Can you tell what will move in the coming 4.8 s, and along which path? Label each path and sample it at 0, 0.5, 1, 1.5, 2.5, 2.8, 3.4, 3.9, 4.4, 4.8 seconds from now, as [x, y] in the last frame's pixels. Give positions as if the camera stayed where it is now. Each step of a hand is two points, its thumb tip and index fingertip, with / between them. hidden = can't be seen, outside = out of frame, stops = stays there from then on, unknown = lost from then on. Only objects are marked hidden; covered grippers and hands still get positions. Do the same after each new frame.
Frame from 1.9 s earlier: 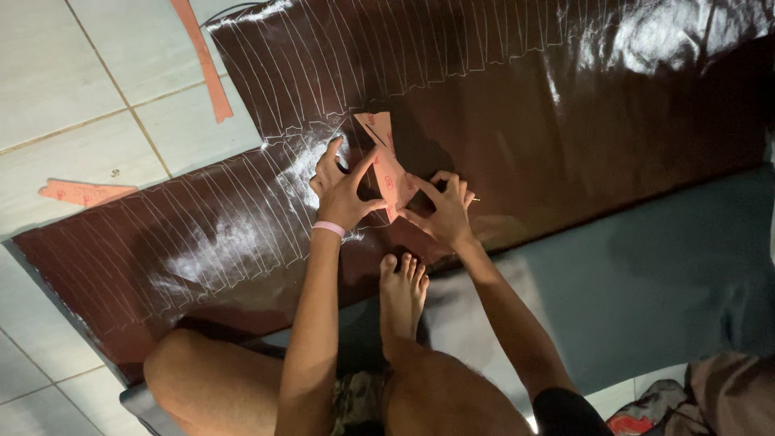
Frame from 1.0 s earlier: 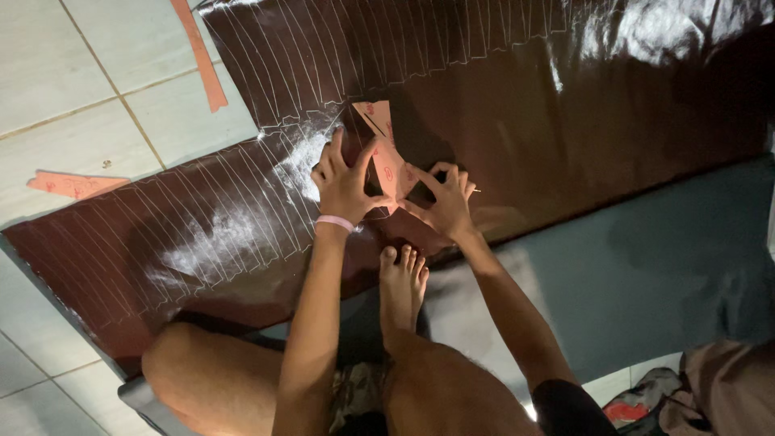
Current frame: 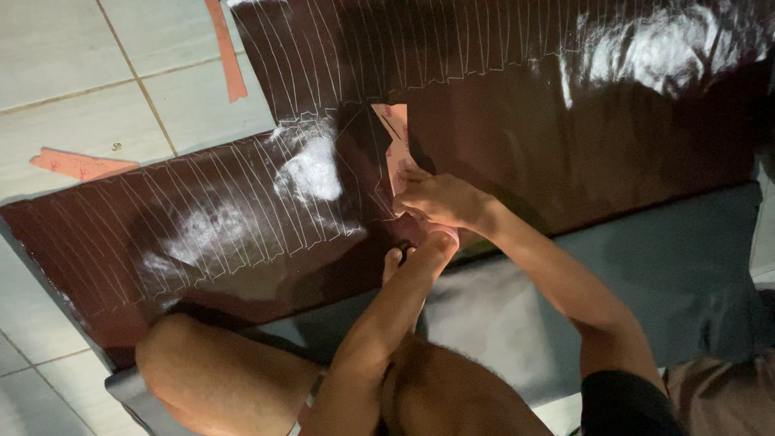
salmon-pink bow-shaped paper template: [400, 157] [403, 157] [405, 150] [411, 159] [409, 156] [410, 154] [406, 156] [355, 181] [391, 191] [468, 174]
thin marking pen: hidden hidden hidden [427, 107] [437, 146] [440, 157] [412, 140] hidden hidden hidden
left hand: [405, 219]/[411, 202] [411, 196]/[427, 152] [415, 183]/[414, 156] [417, 175]/[405, 155] [401, 182]/[399, 146] [401, 182]/[402, 156] [411, 185]/[420, 159] [388, 197]/[377, 157] [397, 190]/[380, 170] [431, 230]/[419, 199]
right hand: [411, 212]/[401, 208] [418, 140]/[415, 136] [416, 110]/[400, 102] [447, 108]/[435, 103] [448, 225]/[433, 211] [467, 164]/[456, 157] [427, 146]/[422, 135] [558, 254]/[554, 253] [538, 312]/[543, 315] [542, 318]/[548, 318]

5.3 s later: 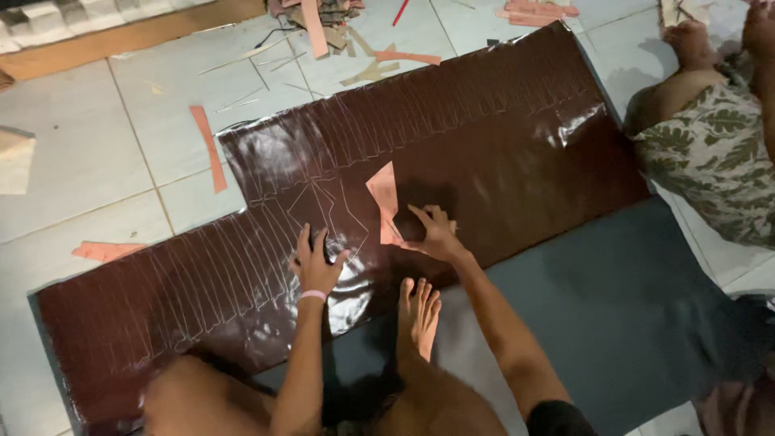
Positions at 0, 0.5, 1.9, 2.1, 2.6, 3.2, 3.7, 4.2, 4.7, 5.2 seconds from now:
salmon-pink bow-shaped paper template: [386, 203] [376, 205] [365, 201] [365, 201] [365, 201] [363, 200] [363, 206] [371, 216] stops
left hand: [348, 253]/[325, 231] [362, 236]/[344, 209] [351, 229]/[354, 209] [351, 229]/[354, 208] [351, 228]/[355, 209] [364, 229]/[352, 206] [368, 245]/[354, 214] [395, 260]/[397, 238] [389, 257]/[397, 240] [394, 243]/[396, 208]
right hand: [403, 249]/[411, 207] [390, 249]/[389, 204] [383, 246]/[380, 204] [383, 247]/[380, 205] [384, 247]/[380, 206] [381, 246]/[378, 204] [383, 248]/[386, 198] [352, 238]/[346, 233] [366, 240]/[362, 238] [354, 189]/[343, 185]

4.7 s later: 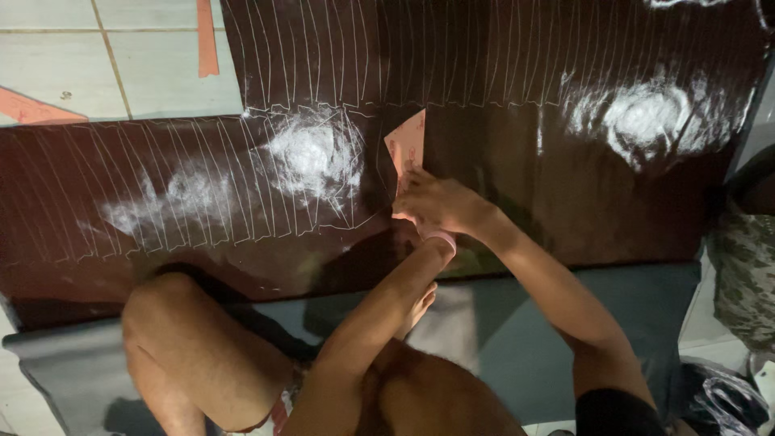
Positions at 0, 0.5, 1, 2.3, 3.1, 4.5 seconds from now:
thin marking pen: hidden hidden [444, 118] [431, 202] hidden hidden
left hand: [406, 216]/[419, 197] [423, 212]/[439, 170] [411, 192]/[413, 171] [400, 207]/[404, 166] [394, 199]/[403, 156] [393, 174]/[413, 169]
right hand: [406, 218]/[401, 213] [414, 149]/[403, 139] [471, 132]/[452, 118] [445, 216]/[440, 203] [429, 253]/[416, 238] [470, 225]/[463, 220]

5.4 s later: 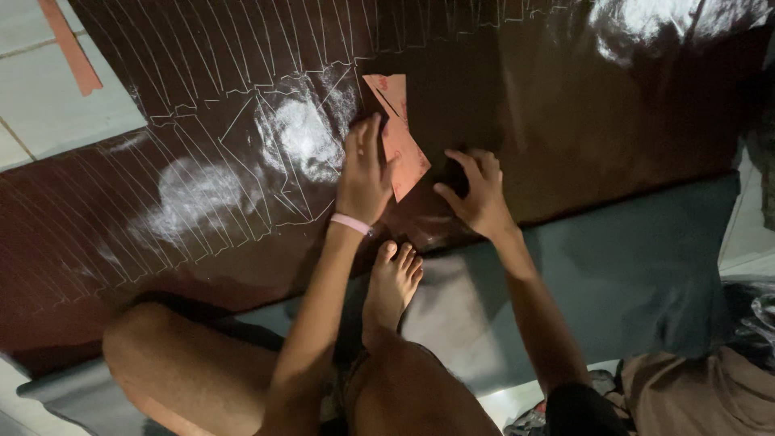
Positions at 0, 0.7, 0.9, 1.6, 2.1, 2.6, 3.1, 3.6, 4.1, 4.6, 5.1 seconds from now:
thin marking pen: hidden hidden hidden hidden hidden hidden hidden hidden hidden [421, 68] [444, 172]
left hand: [399, 156]/[375, 116] [393, 184]/[387, 124] [394, 182]/[386, 120] [395, 180]/[387, 120] [394, 180]/[387, 119] [400, 172]/[401, 152] [421, 199]/[427, 174] [422, 183]/[429, 153] [411, 156]/[410, 138] [409, 150]/[408, 126] [383, 157]/[382, 131]
right hand: [439, 187]/[449, 154] [414, 191]/[418, 146] [414, 188]/[419, 144] [415, 178]/[418, 140] [414, 179]/[416, 141] [424, 155]/[439, 117] [400, 195]/[392, 195] [408, 159]/[405, 154] [383, 71]/[385, 56] [449, 69]/[433, 63] [471, 188]/[454, 173]

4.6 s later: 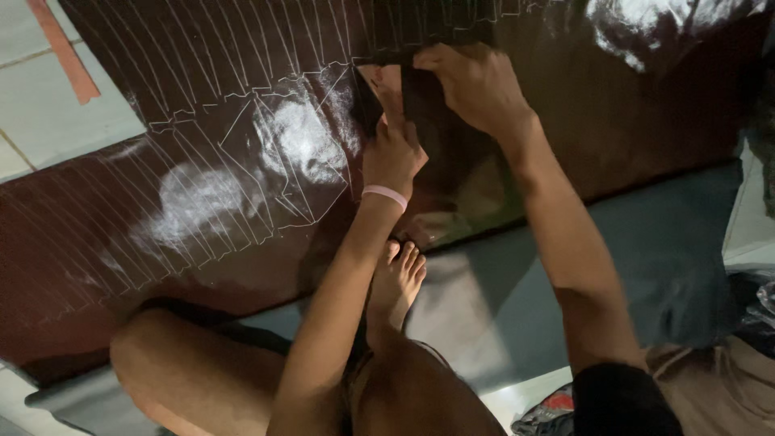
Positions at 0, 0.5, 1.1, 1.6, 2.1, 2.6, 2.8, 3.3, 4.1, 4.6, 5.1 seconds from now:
salmon-pink bow-shaped paper template: [395, 126] [396, 128] [396, 128] [389, 123] [391, 133] [371, 170] [374, 178] [450, 155] [477, 147] [455, 136] [450, 129]
thin marking pen: [412, 65] [440, 170] [411, 128] [383, 88] hidden hidden hidden hidden hidden hidden hidden
left hand: [404, 148]/[402, 124] [378, 156]/[376, 131] [382, 155]/[382, 122] [387, 157]/[386, 131] [389, 156]/[404, 132] [381, 168]/[360, 147] [394, 179]/[354, 157] [450, 160]/[398, 141] [414, 220]/[398, 204] [448, 195]/[434, 130] [444, 202]/[432, 128]
right hand: [441, 65]/[424, 59] [468, 185]/[449, 171] [460, 172]/[445, 170] [410, 100]/[394, 88] [514, 148]/[508, 142] [558, 257]/[563, 248] [547, 257]/[552, 250] [543, 273]/[553, 261] [462, 202]/[496, 145] [463, 192]/[474, 125] [457, 197]/[466, 129]

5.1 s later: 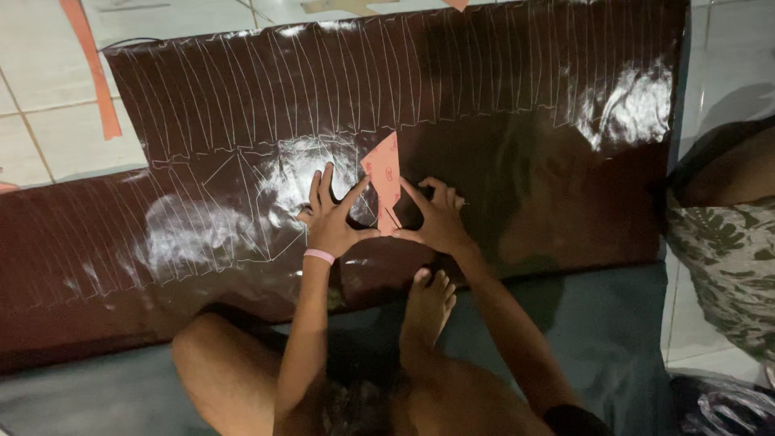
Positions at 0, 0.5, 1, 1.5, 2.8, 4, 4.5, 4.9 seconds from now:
left hand: [379, 241]/[368, 180] [377, 241]/[367, 181] [377, 241]/[366, 178] [376, 237]/[363, 180] [395, 227]/[402, 197] [376, 224]/[397, 184] [393, 211]/[409, 179] [385, 226]/[395, 198]
right hand: [393, 239]/[401, 184] [394, 241]/[401, 184] [393, 241]/[400, 184] [391, 242]/[398, 184] [378, 234]/[381, 230] [371, 187]/[362, 168] [425, 137]/[403, 133] [423, 161]/[412, 148]

